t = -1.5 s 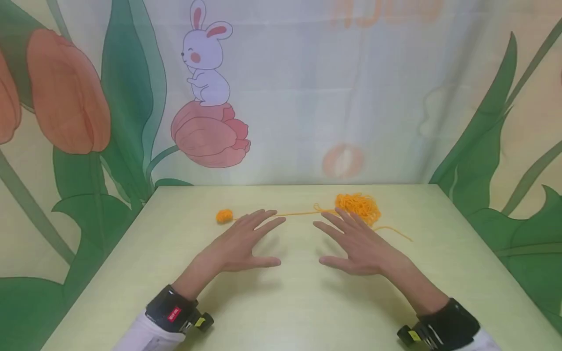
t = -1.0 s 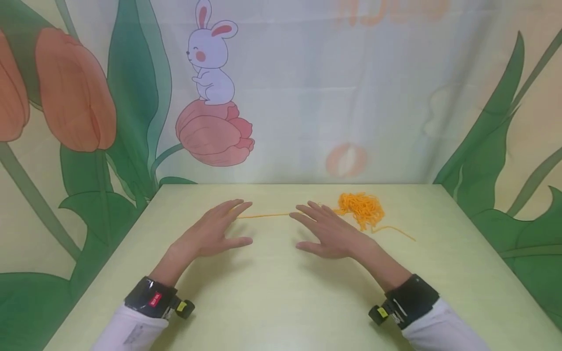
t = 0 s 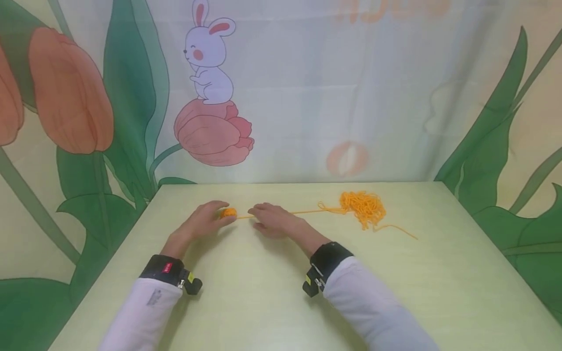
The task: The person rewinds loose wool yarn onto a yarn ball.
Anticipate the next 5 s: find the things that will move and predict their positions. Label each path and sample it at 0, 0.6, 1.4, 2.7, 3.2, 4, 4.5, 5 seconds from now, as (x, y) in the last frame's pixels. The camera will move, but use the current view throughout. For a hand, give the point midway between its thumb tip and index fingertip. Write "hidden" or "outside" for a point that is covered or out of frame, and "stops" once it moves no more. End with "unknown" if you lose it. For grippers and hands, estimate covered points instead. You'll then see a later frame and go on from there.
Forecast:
small orange yarn ball: (229, 213) (231, 214) (239, 218) (295, 205) (318, 204) (318, 199) stops
tangle of loose orange yarn: (363, 207) (363, 207) (363, 207) (363, 207) (363, 207) (355, 213) (350, 216) (349, 220)
left hand: (231, 207) (235, 210) (242, 214) (294, 205) (312, 205) (308, 201) (310, 196) (310, 195)
right hand: (250, 213) (258, 216) (263, 214) (324, 208) (318, 207) (318, 204) (322, 196) (319, 197)

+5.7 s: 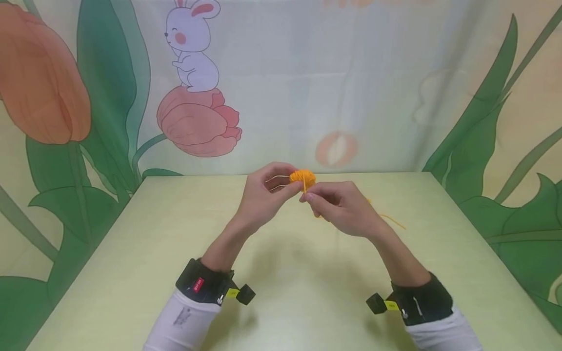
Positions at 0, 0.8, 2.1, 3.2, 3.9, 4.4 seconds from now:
small orange yarn ball: (303, 180) (304, 182) (308, 196) (304, 179) (317, 207) (312, 201)
left hand: (293, 180) (293, 181) (299, 195) (292, 178) (305, 202) (302, 197)
right hand: (296, 200) (299, 203) (307, 193) (296, 209) (306, 194) (310, 189)

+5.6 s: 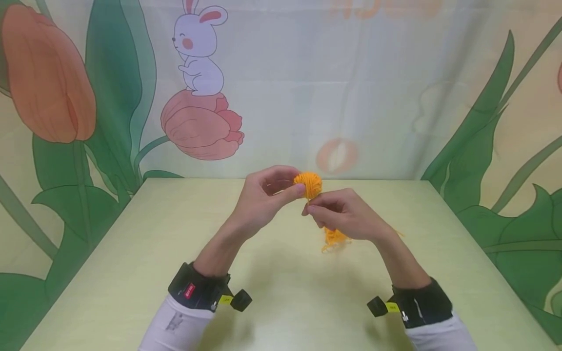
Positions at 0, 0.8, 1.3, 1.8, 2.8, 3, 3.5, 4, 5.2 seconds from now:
small orange yarn ball: (308, 185) (320, 213) (316, 211) (308, 192) (306, 182) (312, 191) (320, 210) (317, 211) (304, 183)
left hand: (296, 183) (308, 207) (306, 206) (299, 190) (294, 182) (298, 190) (306, 206) (306, 207) (294, 182)
right hand: (300, 211) (308, 201) (314, 192) (306, 201) (300, 210) (302, 210) (308, 202) (314, 195) (304, 209)

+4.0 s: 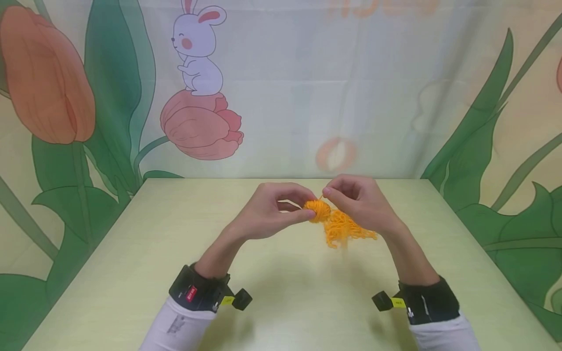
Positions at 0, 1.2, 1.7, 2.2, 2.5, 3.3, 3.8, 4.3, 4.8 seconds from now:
small orange yarn ball: (317, 211) (304, 182) (307, 184) (317, 204) (320, 213) (310, 199) (307, 187) (307, 183) (315, 197)
left hand: (306, 207) (293, 181) (295, 183) (304, 199) (307, 208) (301, 198) (296, 185) (295, 182) (302, 193)
right hand: (314, 194) (304, 209) (303, 210) (308, 204) (310, 200) (309, 200) (302, 207) (299, 210) (306, 206)

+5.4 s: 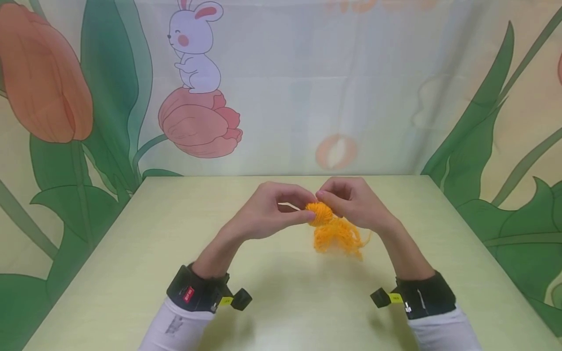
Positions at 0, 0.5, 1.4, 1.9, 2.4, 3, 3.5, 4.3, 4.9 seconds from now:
small orange yarn ball: (319, 214) (313, 207) (302, 179) (306, 182) (318, 204) (316, 209) (309, 195) (300, 176) (305, 179)
tangle of loose orange yarn: (337, 235) (334, 247) (333, 250) (332, 250) (332, 249) (331, 249) (336, 252) stops
left hand: (306, 208) (303, 204) (292, 178) (294, 180) (304, 200) (304, 206) (299, 193) (289, 175) (292, 179)
right hand: (308, 198) (310, 195) (299, 202) (296, 206) (308, 199) (314, 191) (315, 191) (304, 204) (301, 206)

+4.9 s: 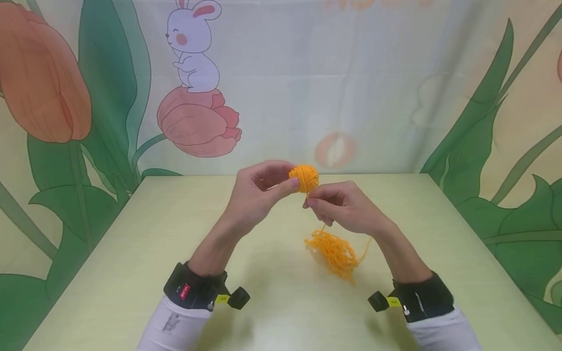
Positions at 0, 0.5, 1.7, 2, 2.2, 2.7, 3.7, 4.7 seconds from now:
small orange yarn ball: (304, 178) (314, 197) (308, 195) (305, 186) (302, 181) (303, 177) (318, 211) (306, 192)
left hand: (291, 178) (300, 193) (298, 193) (295, 184) (291, 180) (291, 177) (305, 206) (296, 190)
right hand: (300, 205) (306, 199) (313, 193) (307, 200) (304, 203) (299, 206) (309, 193) (311, 196)

